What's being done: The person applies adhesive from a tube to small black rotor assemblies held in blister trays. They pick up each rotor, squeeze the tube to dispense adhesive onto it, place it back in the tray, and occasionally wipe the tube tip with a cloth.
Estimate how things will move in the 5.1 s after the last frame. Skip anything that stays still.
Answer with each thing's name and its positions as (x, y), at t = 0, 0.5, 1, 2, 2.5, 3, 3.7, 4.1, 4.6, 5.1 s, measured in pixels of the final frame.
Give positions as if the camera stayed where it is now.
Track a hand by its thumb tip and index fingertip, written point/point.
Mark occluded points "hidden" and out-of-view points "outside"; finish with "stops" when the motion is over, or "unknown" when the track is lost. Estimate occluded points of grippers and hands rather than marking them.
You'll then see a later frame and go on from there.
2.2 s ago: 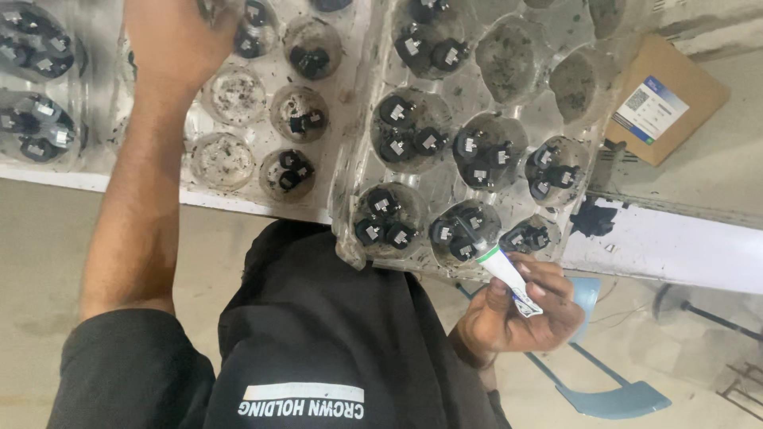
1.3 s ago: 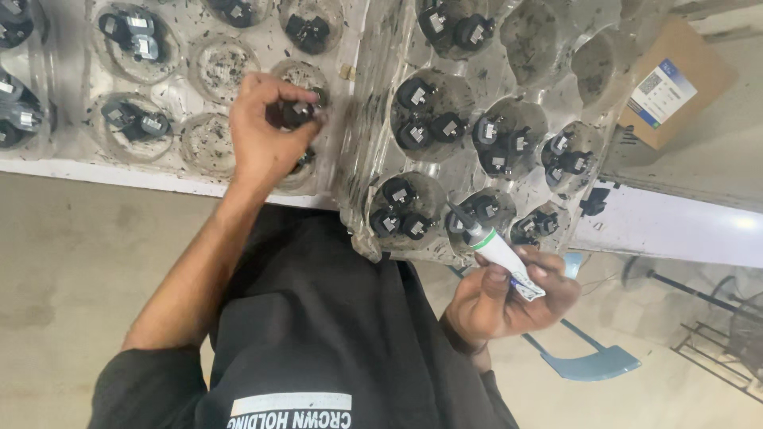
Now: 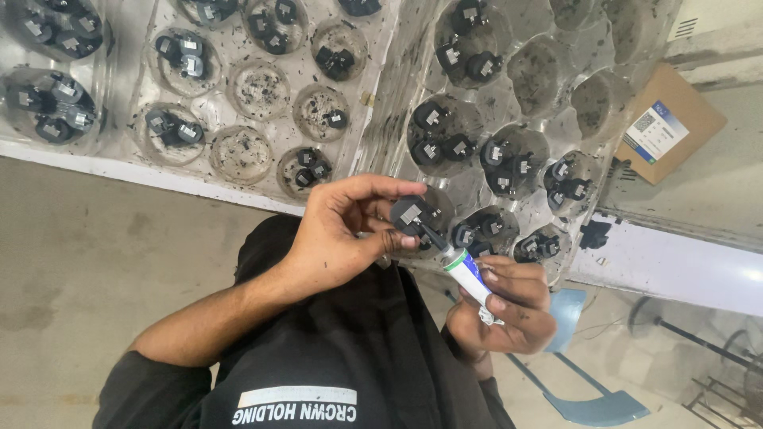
white adhesive tube: (469, 278) (468, 272) (486, 273) (561, 274) (562, 278) (550, 263) (504, 259) (524, 254) (478, 257) (469, 266)
small black rotor assembly: (410, 214) (411, 208) (425, 221) (440, 106) hidden hidden hidden outside stops
small black rotor assembly: (336, 118) (336, 118) (336, 118) (336, 118) (336, 118) (336, 118) (330, 110) (396, 180) (415, 195) (415, 206)
left hand: (398, 233)/(419, 192) (411, 234)/(422, 185) (418, 244)/(436, 202) (437, 135)/(434, 92) unknown
right hand: (470, 278)/(500, 297) (466, 272)/(501, 289) (495, 268)/(523, 290) (558, 273)/(594, 293) (564, 286)/(593, 291) (550, 266)/(578, 272) (504, 263)/(537, 267) (523, 263)/(558, 267) (473, 254)/(508, 272) (466, 260)/(498, 284)

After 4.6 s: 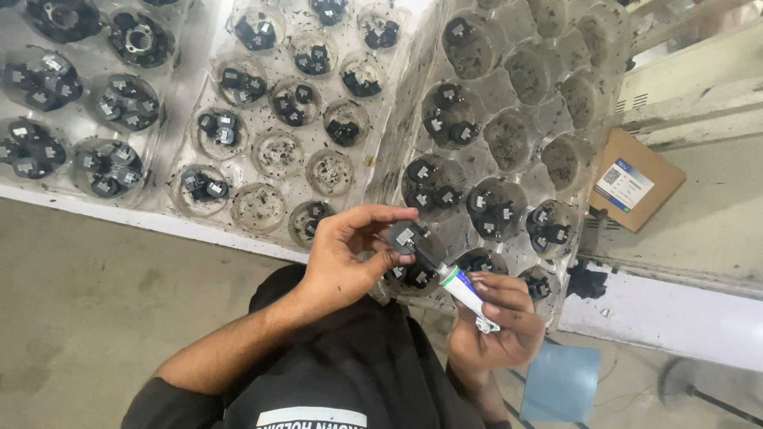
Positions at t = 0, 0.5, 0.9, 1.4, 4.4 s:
white adhesive tube: (465, 293) (457, 301) (458, 302) (456, 299) (549, 307)
left hand: (396, 252)/(410, 215) (401, 264)/(414, 226) (405, 267)/(415, 226) (410, 269)/(419, 230) unknown
right hand: (461, 290)/(492, 306) (455, 296)/(484, 317) (458, 298)/(486, 318) (456, 295)/(483, 312) (544, 309)/(576, 318)

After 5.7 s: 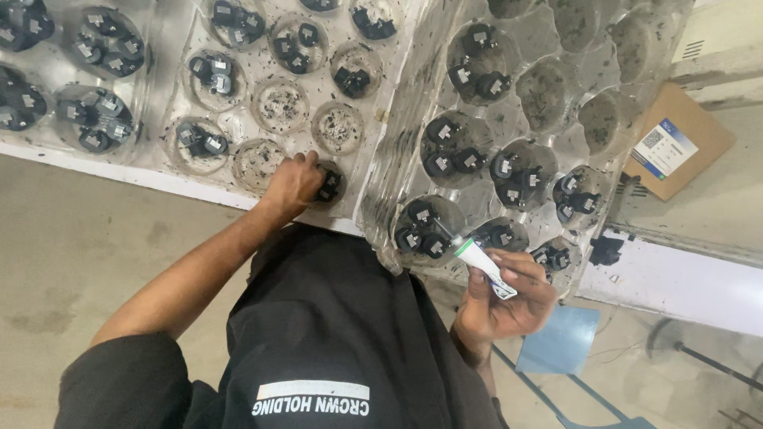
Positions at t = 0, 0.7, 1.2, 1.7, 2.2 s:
white adhesive tube: (482, 263) (475, 258) (467, 268) (457, 265) (461, 265)
small black rotor assembly: (324, 188) (382, 199) (400, 202) (403, 201) (409, 198)
left hand: (307, 184)/(307, 182) (387, 221)/(388, 161) (392, 221)/(411, 177) (399, 226)/(414, 180) (403, 224)/(418, 176)
right hand: (478, 267)/(511, 277) (470, 266)/(507, 266) (461, 267)/(497, 284) (458, 261)/(486, 280) (461, 263)/(491, 281)

